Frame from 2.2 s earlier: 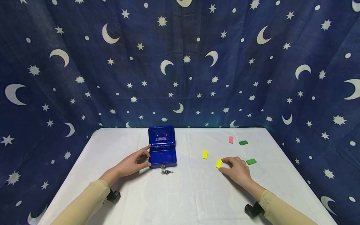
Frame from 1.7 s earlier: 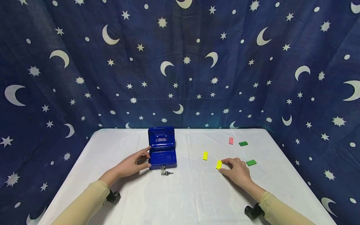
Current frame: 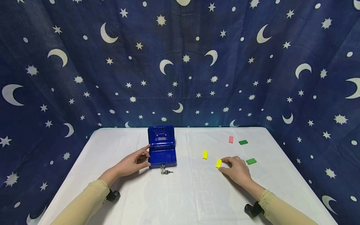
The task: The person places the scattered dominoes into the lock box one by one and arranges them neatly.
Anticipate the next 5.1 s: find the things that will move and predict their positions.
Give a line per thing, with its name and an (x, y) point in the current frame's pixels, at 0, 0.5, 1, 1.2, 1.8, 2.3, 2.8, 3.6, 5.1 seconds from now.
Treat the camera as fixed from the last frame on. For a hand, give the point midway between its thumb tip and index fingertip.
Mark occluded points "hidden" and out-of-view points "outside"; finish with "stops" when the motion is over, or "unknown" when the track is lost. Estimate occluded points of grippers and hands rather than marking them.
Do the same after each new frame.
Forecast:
yellow domino: (219, 163) (218, 163) (209, 154) (203, 151) (190, 148) (180, 149) (172, 150) (158, 151) (151, 157)
right hand: (223, 166) (221, 165) (212, 156) (205, 153) (193, 150) (182, 150) (174, 152) (160, 153) (154, 158)

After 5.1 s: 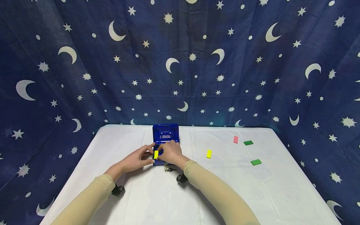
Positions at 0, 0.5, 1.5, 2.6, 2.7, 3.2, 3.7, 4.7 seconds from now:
right hand: (158, 156) (158, 155) (178, 149) (217, 153) (217, 154) (212, 157) stops

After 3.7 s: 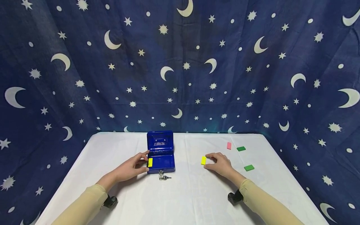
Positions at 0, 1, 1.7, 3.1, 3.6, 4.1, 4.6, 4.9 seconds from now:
yellow domino: (204, 161) (203, 160) (203, 160) (204, 160) (203, 160) (202, 158) (195, 152) (188, 151)
right hand: (206, 162) (207, 162) (207, 162) (207, 162) (207, 162) (205, 160) (198, 154) (191, 153)

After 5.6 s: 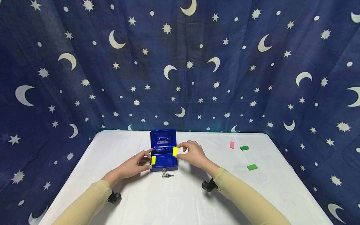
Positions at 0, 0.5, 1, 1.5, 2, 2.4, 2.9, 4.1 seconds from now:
yellow domino: (175, 151) (165, 153) (161, 156) (158, 158) stops
right hand: (177, 152) (168, 154) (162, 158) (160, 159) stops

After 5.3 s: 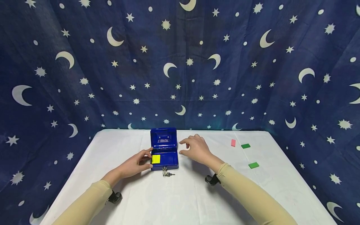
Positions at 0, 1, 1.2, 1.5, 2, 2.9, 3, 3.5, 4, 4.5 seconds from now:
right hand: (180, 149) (229, 154) (236, 156) (246, 159) (256, 164) stops

